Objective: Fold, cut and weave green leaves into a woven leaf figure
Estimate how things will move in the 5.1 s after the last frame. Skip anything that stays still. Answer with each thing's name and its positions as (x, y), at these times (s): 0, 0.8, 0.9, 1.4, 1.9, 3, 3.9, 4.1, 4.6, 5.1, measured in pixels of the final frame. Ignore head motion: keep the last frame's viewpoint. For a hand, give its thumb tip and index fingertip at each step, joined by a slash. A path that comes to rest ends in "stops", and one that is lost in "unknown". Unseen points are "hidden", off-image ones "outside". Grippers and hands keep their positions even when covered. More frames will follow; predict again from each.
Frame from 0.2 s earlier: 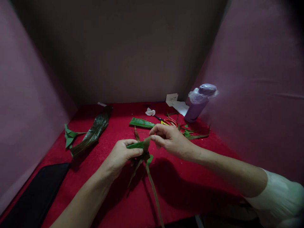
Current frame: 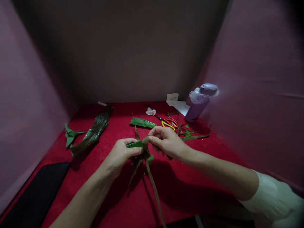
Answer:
left hand: (145, 149)/(144, 149) (144, 148)/(142, 146) (145, 147)/(142, 147) (147, 148)/(145, 147) (148, 150)/(147, 151) (143, 153)/(148, 151) (141, 152)/(146, 151) (140, 152)/(145, 150) (141, 151)/(147, 136) (143, 149)/(147, 136)
right hand: (149, 137)/(149, 141) (144, 147)/(140, 144) (143, 145)/(142, 144) (146, 140)/(144, 139) (147, 137)/(143, 137) (147, 139)/(145, 141) (151, 138)/(152, 143) (150, 139)/(150, 143) (150, 138)/(149, 140) (152, 139)/(148, 138)

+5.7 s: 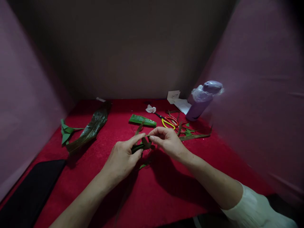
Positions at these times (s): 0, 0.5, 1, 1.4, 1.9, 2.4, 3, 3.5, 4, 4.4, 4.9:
woven green leaf figure: (144, 146) (144, 145) (144, 145) (145, 146) (145, 148) (144, 144) (135, 137) (136, 136) (136, 137) (132, 137) (137, 140)
left hand: (141, 149)/(146, 135) (142, 149)/(147, 134) (141, 151)/(149, 135) (141, 152)/(149, 137) (143, 152)/(151, 140) (146, 148)/(146, 135) (137, 136)/(134, 130) (138, 136)/(137, 128) (139, 136)/(138, 128) (133, 132)/(133, 129) (139, 136)/(140, 136)
right hand: (149, 138)/(150, 139) (150, 139)/(148, 138) (155, 140)/(148, 139) (156, 140)/(150, 136) (151, 138)/(152, 140) (149, 134)/(150, 142) (158, 143)/(160, 146) (147, 137)/(152, 143) (148, 143)/(153, 146) (153, 150)/(159, 151) (157, 139)/(158, 146)

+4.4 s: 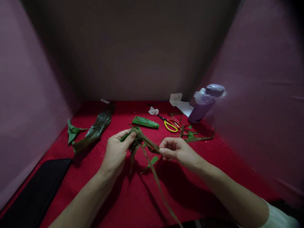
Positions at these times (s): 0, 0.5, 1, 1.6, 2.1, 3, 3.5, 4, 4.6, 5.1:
woven green leaf figure: (137, 137) (141, 141) (142, 142) (143, 143) (143, 145) (147, 147) (146, 147) (146, 147) (147, 144) (145, 142)
left hand: (138, 133)/(137, 130) (143, 137)/(144, 137) (141, 134)/(144, 140) (143, 136)/(142, 134) (144, 136)/(145, 139) (149, 140)/(150, 142) (147, 138)/(148, 141) (147, 139)/(148, 141) (149, 144)/(148, 139) (146, 140)/(146, 136)
right hand: (157, 151)/(162, 152) (161, 140)/(162, 147) (148, 143)/(156, 148) (149, 144)/(154, 149) (147, 144)/(152, 147) (150, 139)/(156, 144) (148, 144)/(152, 146) (149, 144)/(154, 147) (153, 138)/(153, 144) (151, 141)/(156, 146)

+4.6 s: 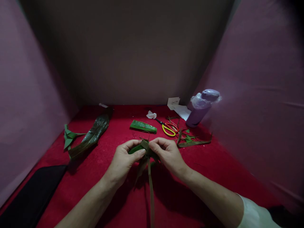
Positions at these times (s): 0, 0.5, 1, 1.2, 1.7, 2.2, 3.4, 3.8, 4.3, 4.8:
woven green leaf figure: (144, 149) (142, 147) (141, 147) (142, 147) (144, 148) (143, 149) (143, 147) (143, 149) (149, 156) (149, 159)
left hand: (147, 150)/(146, 144) (143, 145)/(143, 142) (142, 144)/(142, 140) (142, 144)/(142, 142) (147, 148)/(145, 143) (149, 154)/(143, 141) (144, 148)/(139, 141) (146, 151)/(142, 145) (140, 159)/(152, 160) (143, 159)/(152, 157)
right hand: (150, 143)/(150, 150) (148, 146)/(154, 152) (148, 148)/(155, 153) (148, 146)/(154, 154) (148, 144)/(151, 150) (148, 145)/(150, 151) (150, 142)/(153, 150) (150, 148)/(150, 150) (168, 136)/(164, 137) (166, 151)/(163, 154)

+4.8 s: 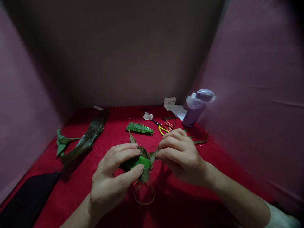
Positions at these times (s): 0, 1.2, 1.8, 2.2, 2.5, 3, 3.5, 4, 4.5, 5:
woven green leaf figure: (142, 165) (146, 171) (150, 171) (151, 171) (151, 171) (151, 169) (150, 169) (149, 168) (148, 170) (150, 173)
left hand: (137, 165)/(144, 164) (140, 173)/(144, 163) (146, 173)/(152, 176) (145, 171)/(155, 176) (143, 170)/(156, 175) (142, 170)/(155, 175) (143, 174)/(152, 173) (138, 179)/(145, 176) (140, 173)/(149, 170) (144, 172)/(153, 174)
right hand: (160, 156)/(157, 158) (158, 164)/(159, 162) (161, 161)/(162, 165) (158, 162)/(164, 167) (155, 164)/(161, 169) (162, 167)/(161, 167) (165, 174)/(156, 172) (162, 188)/(154, 188) (169, 180)/(155, 179) (163, 163)/(155, 171)

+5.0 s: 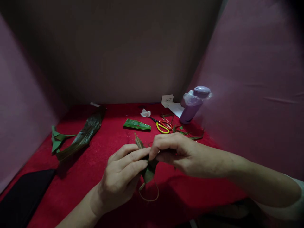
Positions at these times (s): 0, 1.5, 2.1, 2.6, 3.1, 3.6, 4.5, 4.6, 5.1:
woven green leaf figure: (148, 165) (149, 163) (149, 163) (148, 163) (147, 163) (146, 162) (138, 147) stops
left hand: (142, 166)/(151, 166) (142, 166)/(152, 165) (142, 166)/(153, 165) (141, 167)/(151, 165) (141, 164)/(150, 160) (140, 163)/(152, 153) (137, 145)/(137, 144) (135, 142)/(136, 142) (137, 145)/(140, 143)
right hand: (160, 156)/(153, 163) (169, 149)/(165, 150) (161, 149)/(160, 149) (158, 150)/(157, 156) (156, 153)/(155, 157) (154, 154)/(154, 157) (142, 143)/(144, 141) (142, 142)/(144, 140) (141, 134)/(147, 142)

